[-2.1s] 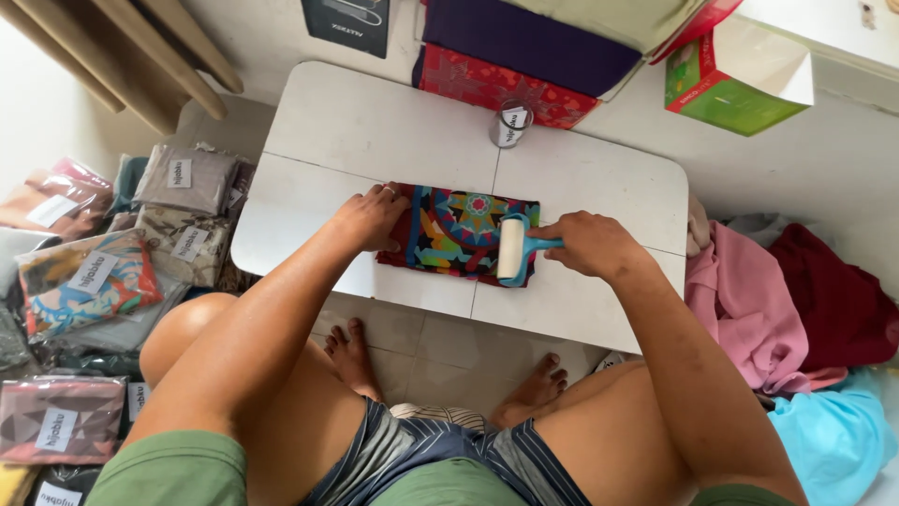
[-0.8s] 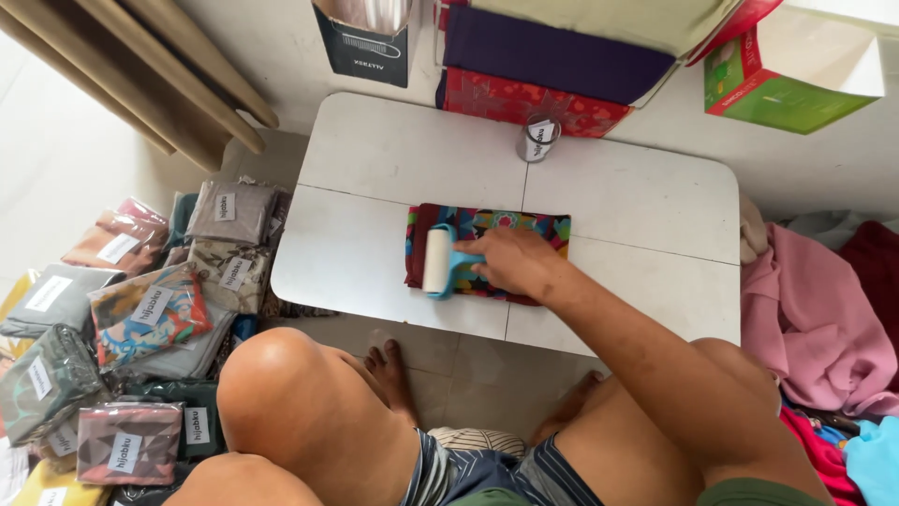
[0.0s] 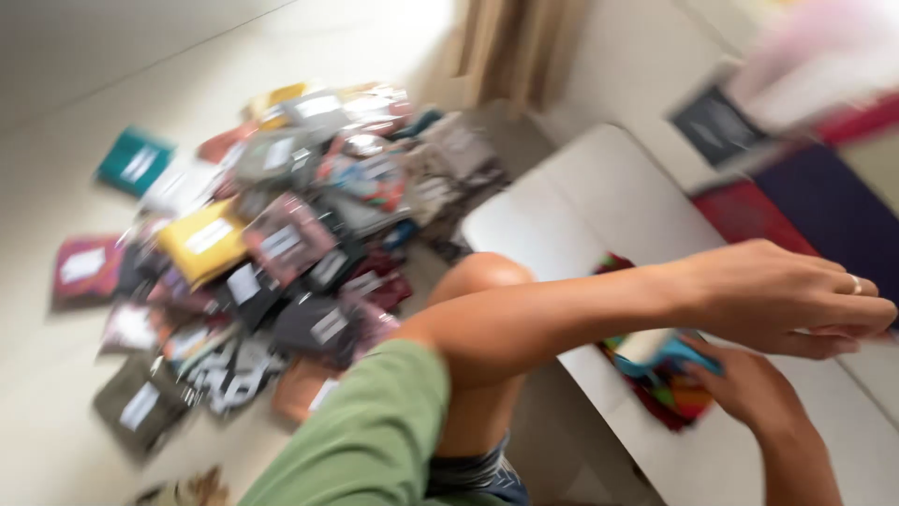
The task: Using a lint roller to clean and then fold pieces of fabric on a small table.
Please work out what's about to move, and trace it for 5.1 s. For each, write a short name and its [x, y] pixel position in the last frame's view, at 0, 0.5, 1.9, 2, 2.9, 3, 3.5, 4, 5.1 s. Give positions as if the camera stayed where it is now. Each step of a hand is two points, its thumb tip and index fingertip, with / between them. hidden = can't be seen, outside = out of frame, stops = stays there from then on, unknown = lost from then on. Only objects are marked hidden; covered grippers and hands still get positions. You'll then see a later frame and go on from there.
blue lint roller: [652, 350] [648, 312] [665, 306] [696, 337] [722, 386] [705, 370] [623, 285] [643, 282] [702, 356]
left hand: [853, 344]/[864, 327] [636, 290]/[636, 281] [593, 301]/[626, 267] [588, 301]/[621, 265] [575, 295]/[622, 270] [577, 295]/[622, 270] [593, 254]/[620, 248] [592, 312]/[652, 251] [644, 357]/[684, 312]
right hand: [683, 368]/[677, 336] [677, 346]/[678, 314] [710, 332]/[699, 306] [738, 368]/[729, 337] [768, 418]/[755, 389] [745, 400]/[735, 372] [660, 310]/[653, 283] [678, 307]/[672, 280] [744, 385]/[734, 359]

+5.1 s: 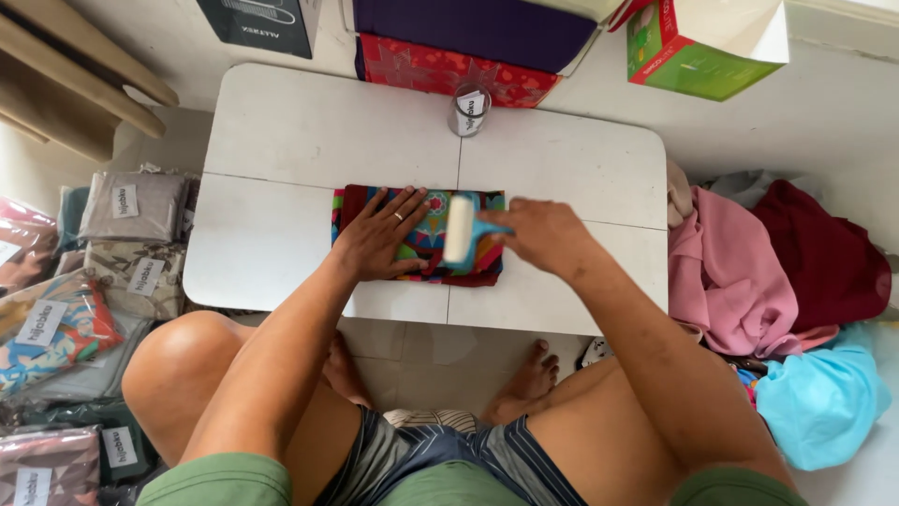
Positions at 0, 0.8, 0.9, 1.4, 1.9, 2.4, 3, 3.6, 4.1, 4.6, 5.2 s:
blue lint roller: [465, 231] [413, 223] [374, 221] [372, 225] [532, 244] [760, 6] [733, 50] stops
colorful patterned fabric with maroon border: [419, 235] [419, 235] [419, 235] [419, 235] [419, 235] [419, 235] [419, 235] [430, 244] [441, 250] [434, 250] [433, 250]
left hand: [430, 268]/[430, 205] [361, 269]/[343, 202] [353, 273]/[336, 205] [336, 243]/[356, 193] [360, 238]/[362, 190] [414, 254]/[418, 200] [422, 242]/[418, 204] [457, 225]/[446, 189] [430, 203]/[453, 209] [414, 234]/[396, 213] [445, 264]/[432, 212]
right hand: [497, 234]/[480, 217] [435, 222]/[418, 209] [398, 221]/[378, 204] [408, 242]/[387, 214] [564, 251]/[546, 231] [770, 68]/[822, 4] [480, 205]/[524, 198] [495, 246]/[503, 242] [467, 243]/[479, 227] [421, 247]/[424, 214] [422, 251]/[421, 212]

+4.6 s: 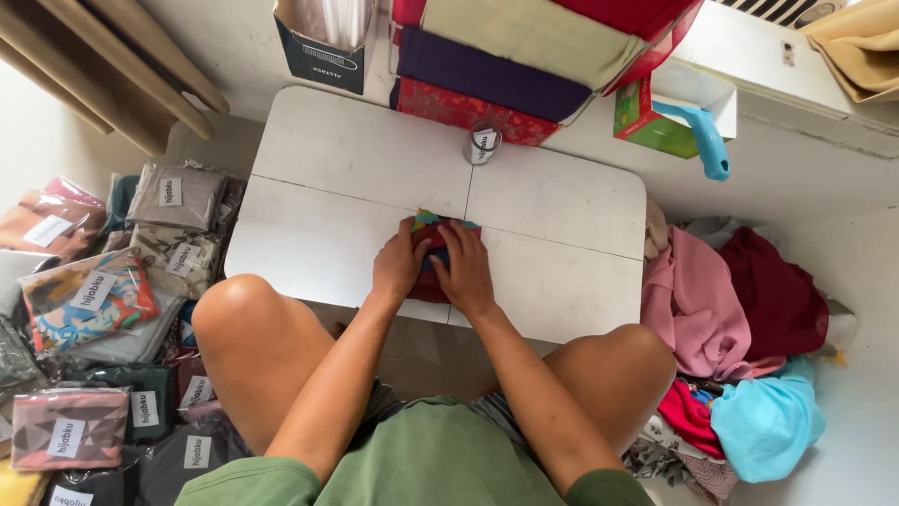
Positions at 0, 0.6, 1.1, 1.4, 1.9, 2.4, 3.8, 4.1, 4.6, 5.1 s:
blue lint roller: [698, 125] [698, 125] [698, 125] [698, 125] [682, 143] [470, 228] [460, 268] [412, 263] [411, 263] [433, 237]
left hand: [428, 241]/[414, 222] [451, 270]/[444, 224] [421, 242]/[435, 216] [426, 264]/[446, 228] [423, 267]/[428, 231] [414, 275]/[419, 239] [406, 278]/[416, 235] [387, 248]/[398, 225] [389, 249]/[396, 226] [392, 262]/[395, 232]
right hand: [434, 253]/[439, 225] [433, 256]/[436, 223] [483, 239]/[485, 224] [706, 116]/[753, 111] [687, 194]/[708, 156] [472, 253]/[478, 234] [496, 277]/[475, 264] [445, 267]/[423, 256] [445, 273]/[422, 257] [464, 242]/[440, 230]

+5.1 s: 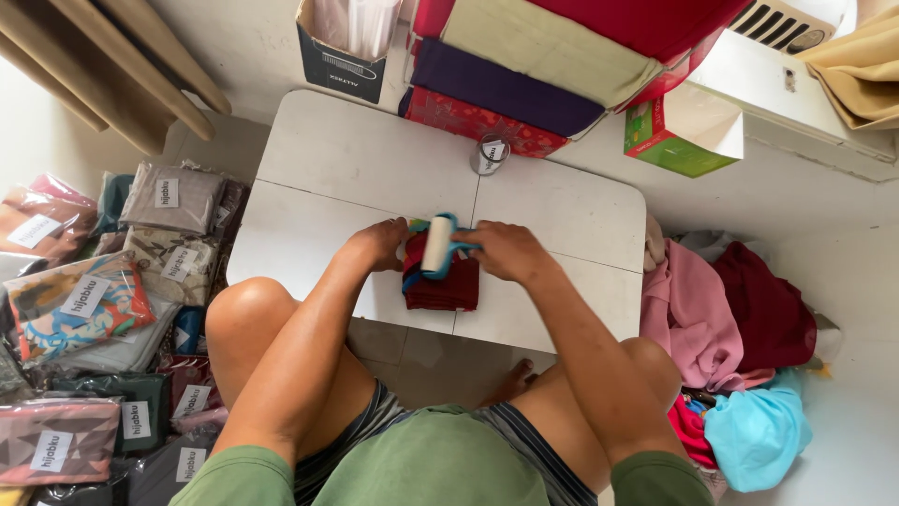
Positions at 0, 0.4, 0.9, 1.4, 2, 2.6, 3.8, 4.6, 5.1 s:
blue lint roller: [444, 246] [463, 252] [419, 243] [491, 287] [717, 118] [700, 130] [706, 143] stops
left hand: [400, 270]/[402, 240] [417, 250]/[429, 230] [396, 234]/[420, 205] [429, 270]/[428, 247] [436, 268]/[444, 229] [442, 280]/[443, 253] [450, 276]/[446, 262] [444, 291]/[448, 246] [437, 291]/[446, 242]
right hand: [476, 252]/[451, 239] [497, 266]/[477, 250] [450, 250]/[428, 237] [522, 305]/[504, 284] [720, 146]/[743, 122] [712, 148]/[724, 130] [476, 284]/[471, 261] [471, 290]/[464, 254] [688, 124]/[746, 125]

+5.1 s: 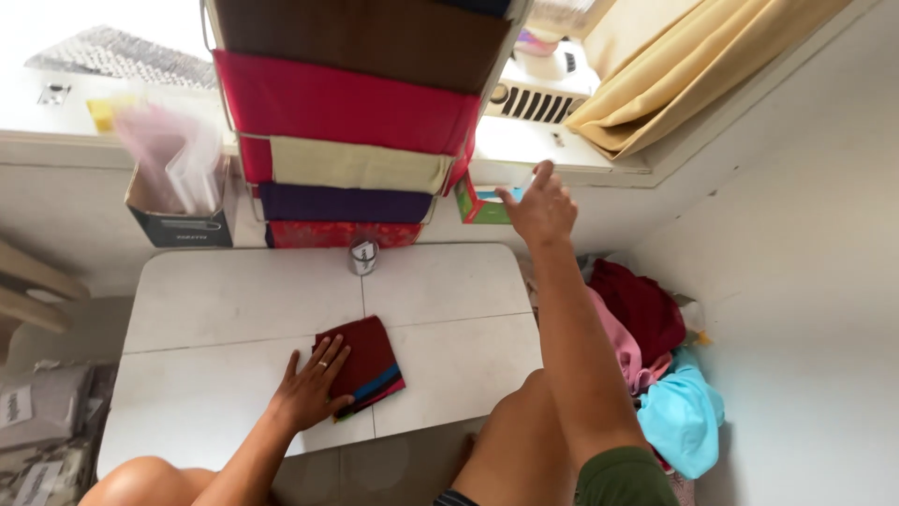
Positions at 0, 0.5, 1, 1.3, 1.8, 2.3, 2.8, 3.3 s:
blue lint roller: [508, 194] [429, 308] [362, 326] [388, 380] [390, 381] [345, 350] [329, 340] [337, 356]
left hand: [352, 397]/[348, 346] [356, 400]/[339, 345] [360, 408]/[330, 343] [358, 411]/[331, 343] [357, 412]/[330, 344] [347, 417]/[313, 341] [298, 382]/[294, 332] [298, 370]/[312, 344]
right hand: [497, 189]/[536, 179] [457, 339]/[455, 314] [377, 346]/[377, 325] [408, 398]/[407, 375] [413, 401]/[408, 377] [365, 367]/[363, 343] [353, 359]/[351, 334] [363, 384]/[359, 357]

